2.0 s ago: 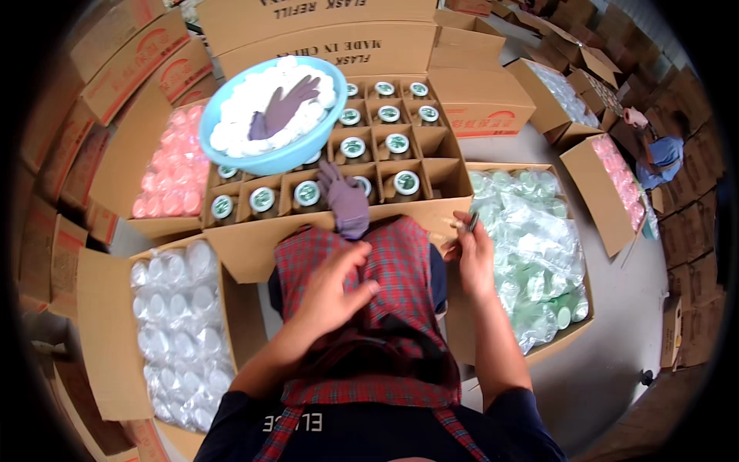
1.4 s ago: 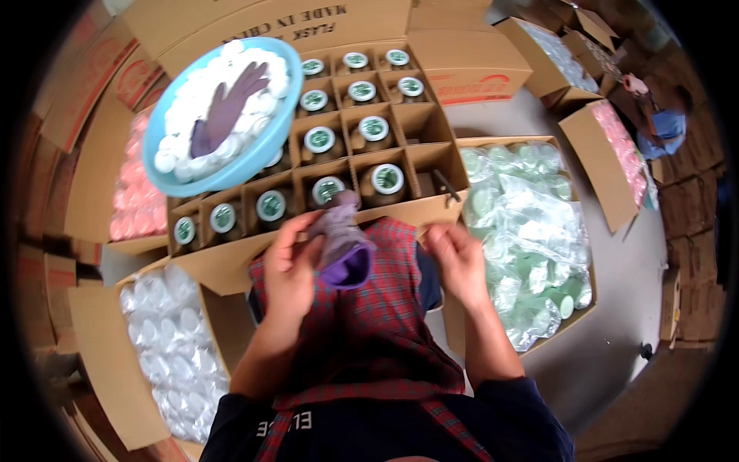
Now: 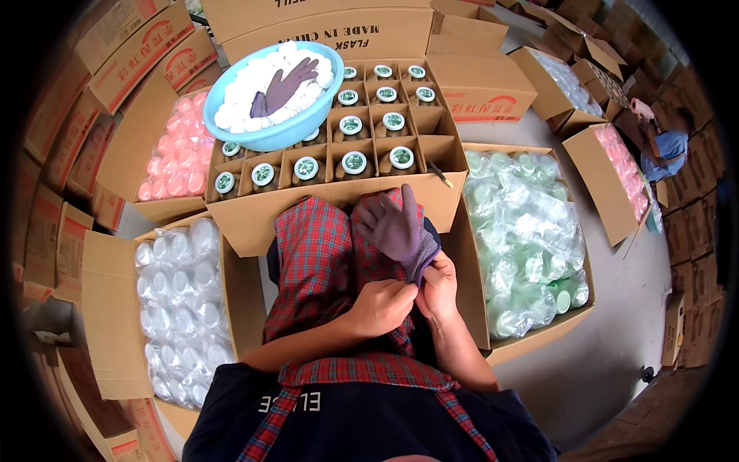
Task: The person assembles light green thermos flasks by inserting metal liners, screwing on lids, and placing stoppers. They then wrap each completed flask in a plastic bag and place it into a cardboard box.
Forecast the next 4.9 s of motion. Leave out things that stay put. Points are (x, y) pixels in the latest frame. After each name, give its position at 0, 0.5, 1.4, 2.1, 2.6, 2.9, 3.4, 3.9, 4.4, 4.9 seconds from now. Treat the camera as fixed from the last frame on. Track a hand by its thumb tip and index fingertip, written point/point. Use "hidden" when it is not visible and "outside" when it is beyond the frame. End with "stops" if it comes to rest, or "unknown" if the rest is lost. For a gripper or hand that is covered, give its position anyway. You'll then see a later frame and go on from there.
left hand: (408, 296)/(412, 291) (418, 308)/(415, 308) (409, 275)/(403, 274) (339, 184)/(337, 172) (327, 238)/(335, 210) (334, 193)/(339, 156) (352, 192)/(362, 148) (367, 144)/(377, 125) (386, 151)/(385, 148) (360, 142)/(366, 120)
right hand: (413, 269)/(409, 240) (401, 212)/(395, 194) (384, 119)/(376, 104) (349, 167)/(341, 159) (326, 212)/(330, 186) (347, 221)/(354, 210) (369, 247)/(372, 241) (350, 260)/(356, 249) (374, 270)/(380, 255) (561, 263)/(561, 260)

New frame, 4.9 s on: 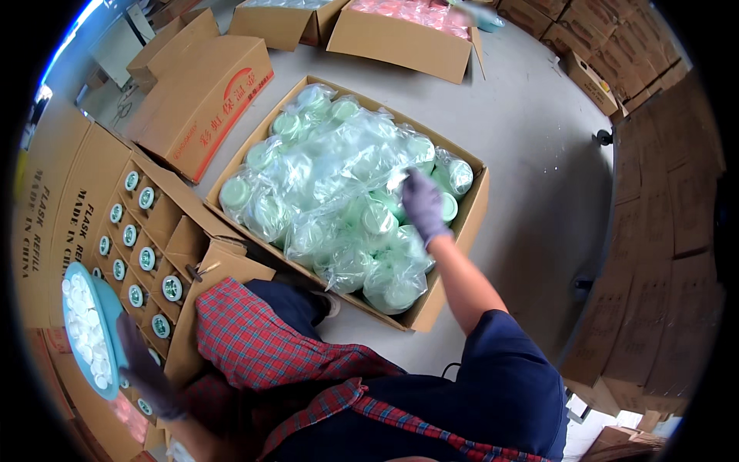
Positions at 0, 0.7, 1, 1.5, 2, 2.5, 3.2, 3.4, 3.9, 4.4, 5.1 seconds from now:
light green thermos body: (434, 216) (436, 214) (379, 209) (225, 436) (219, 406) (219, 400) stops
round green base cap with black center: hidden hidden hidden (183, 404) (181, 387) (179, 385) (150, 332) (144, 331) (143, 314) (148, 317) (137, 342)
light green cup lid: (446, 207) (460, 221) (471, 232) hidden hidden hidden hidden hidden hidden hidden hidden
left hand: (129, 360)/(122, 319) (159, 417)/(153, 395) (213, 396)/(193, 371) (177, 400)/(170, 392) (169, 419)/(161, 386) (180, 432)/(154, 387) (149, 347)/(144, 335) (148, 347)/(138, 335) (146, 338)/(135, 323) (149, 335)/(139, 321) (156, 351)/(120, 332)
right hand: (405, 181)/(403, 176) (438, 180)/(444, 177) (425, 163)/(430, 154) (195, 423)/(163, 398) (208, 404)/(188, 379) (193, 368)/(180, 337) (158, 328)/(143, 314) (156, 341)/(133, 312) (145, 322)/(158, 296) (149, 322)/(150, 298) (168, 288)/(162, 269)

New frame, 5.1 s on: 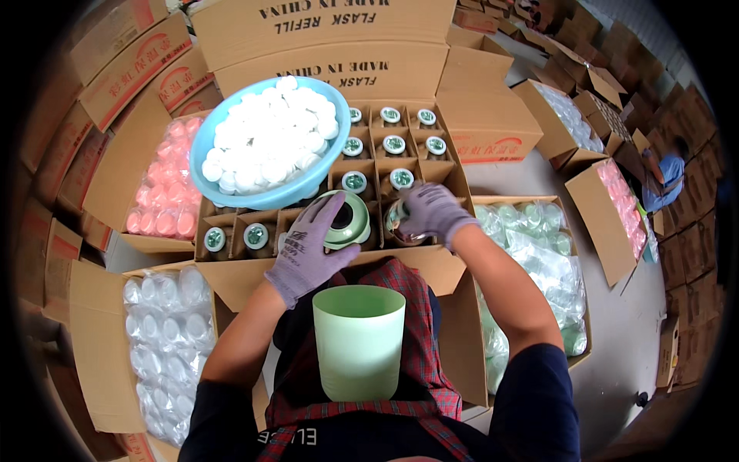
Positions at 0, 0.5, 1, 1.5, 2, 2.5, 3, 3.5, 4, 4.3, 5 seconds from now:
light green thermos body: (359, 343) (359, 343) (359, 343) (411, 377) (430, 363) (450, 367) (439, 354) (469, 328) (456, 323) (465, 317) (459, 288)
shiny silver flask liner: (408, 222) (389, 177) (421, 237) (424, 280) (428, 329) (429, 380) (425, 349) hidden hidden hidden hidden
light green cup lid: hidden hidden (355, 404) (322, 390) (365, 356) (361, 383) (357, 409) (357, 409) (363, 365) (365, 395) (359, 377)
left hand: (354, 249)/(340, 192) (380, 186)/(324, 127) (343, 350)/(329, 290) (343, 419)/(324, 354) (361, 359)/(362, 322) (428, 441)/(433, 367) (420, 430)/(421, 342) (347, 397)/(360, 366) (366, 378)/(370, 343) (368, 406)/(367, 362) (271, 178)/(257, 154)
right hand: (406, 222)/(411, 203) (459, 275)/(473, 214) (465, 204)/(438, 195) (464, 377)/(458, 354) (473, 374)/(458, 354) (486, 353)/(451, 328) (483, 352)/(437, 332) (517, 353)/(498, 337) (504, 350)/(486, 337) (503, 347)/(498, 332) (482, 321)/(492, 315)

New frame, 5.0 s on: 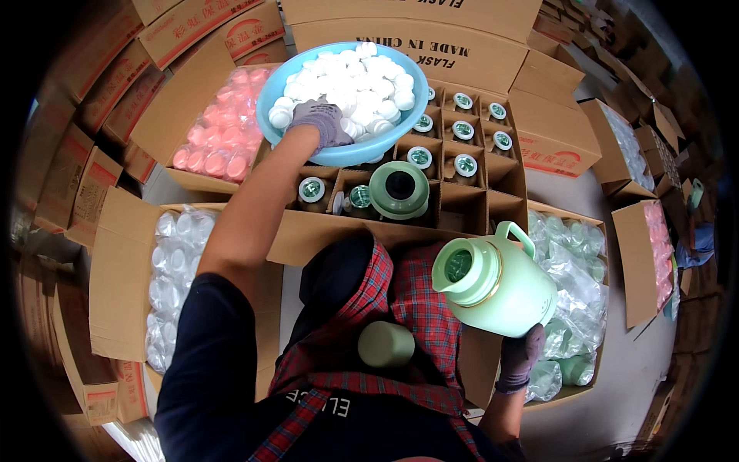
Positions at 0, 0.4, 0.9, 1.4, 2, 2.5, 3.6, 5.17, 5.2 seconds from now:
light green thermos body: (499, 286) (489, 286) (492, 303) (503, 306) (487, 318) (490, 333) (412, 320) (404, 317) (403, 314)
round green base cap with black center: (400, 189) (400, 189) (400, 189) (400, 189) (400, 189) (400, 189) (421, 197) (424, 268) (424, 266)
light green cup lid: (386, 344) (386, 344) (386, 344) (386, 344) (386, 344) (381, 322) hidden hidden hidden
white stopper: hidden (380, 246) (393, 292) (416, 310) (405, 310) hidden hidden hidden hidden
left hand: (347, 134)/(336, 108) (383, 274)/(390, 237) (385, 307)/(399, 263) (398, 334)/(415, 296) (394, 328)/(406, 285) (365, 301)/(387, 279) (408, 206)/(384, 173) (372, 227)/(387, 209) (376, 235)/(396, 219)
right hand: (512, 324)/(522, 321) (508, 320)/(521, 312) (526, 345)/(527, 326) (519, 343)/(533, 330) (513, 357)/(521, 344) (507, 384)/(521, 363) (462, 221)/(473, 197) (462, 320)/(450, 262) (461, 307)/(451, 256)

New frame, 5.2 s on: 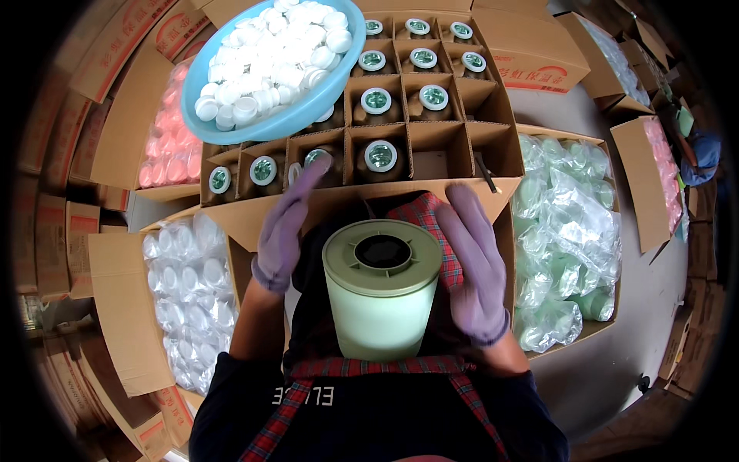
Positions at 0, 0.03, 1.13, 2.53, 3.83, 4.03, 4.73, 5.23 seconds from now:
small two-pronged metal tool: (485, 172) (485, 172) (485, 172) (485, 172) (516, 242) (451, 392) (437, 390) (444, 375)
light green thermos body: (382, 303) (381, 299) (383, 300) (393, 343) (373, 347) (375, 354) (375, 369) (382, 369)
round green base cap with black center: (382, 254) (382, 252) (379, 250) (428, 365) (421, 371) (419, 380) (428, 396) (437, 390)
left hand: (319, 206)/(336, 177) (325, 216)/(347, 187) (324, 221)/(335, 197) (356, 310)/(357, 302) (366, 319)/(397, 304) (377, 316)/(404, 314) (370, 362)/(358, 332) (371, 380)/(351, 355)
right hand: (440, 320)/(418, 236) (438, 299)/(419, 226) (402, 362)/(395, 290) (437, 392)/(420, 372) (518, 260)/(505, 241) (469, 411)/(450, 409) (439, 404)/(435, 394) (441, 377)/(445, 365)

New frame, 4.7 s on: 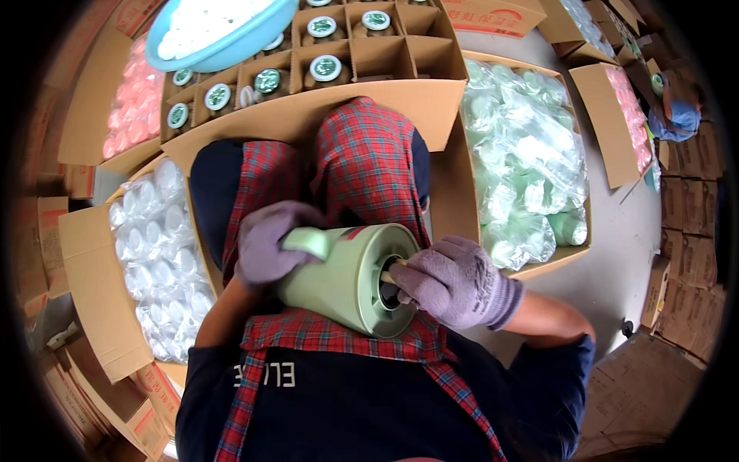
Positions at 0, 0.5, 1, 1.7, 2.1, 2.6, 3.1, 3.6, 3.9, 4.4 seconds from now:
small two-pronged metal tool: (398, 274) (406, 261) (439, 261) (395, 272) (405, 280) (601, 156) (445, 86) (452, 79) stops
light green thermos body: (335, 277) (341, 272) (329, 259) (333, 276) (334, 272) (332, 254) (290, 214) (332, 181) (288, 204) (317, 226)
round green base cap with black center: (389, 282) (393, 275) (367, 261) (386, 277) (387, 273) (382, 246) (283, 159) hidden hidden hidden
light green cup lid: hidden hidden hidden hidden hidden hidden hidden (325, 263) (235, 94) (297, 149)
clear plastic bag: hidden hidden hidden hidden hidden hidden hidden (607, 242) (586, 228) (606, 190)
left hand: (325, 259)/(310, 231) (328, 280)/(302, 250) (319, 227)/(326, 215) (342, 225)/(335, 212) (330, 246)/(311, 229) (318, 219)/(305, 214) (234, 230)/(219, 175) (247, 204)/(257, 193) (191, 170)/(193, 177) (217, 199)/(192, 164)
right hand: (406, 297)/(396, 276) (403, 263)/(405, 250) (452, 283)/(445, 266) (409, 291)/(392, 265) (404, 302)/(396, 277) (549, 177)/(540, 150) (451, 82)/(470, 66) (365, 226)/(366, 182) (560, 212)/(585, 213) (584, 181)/(582, 178)

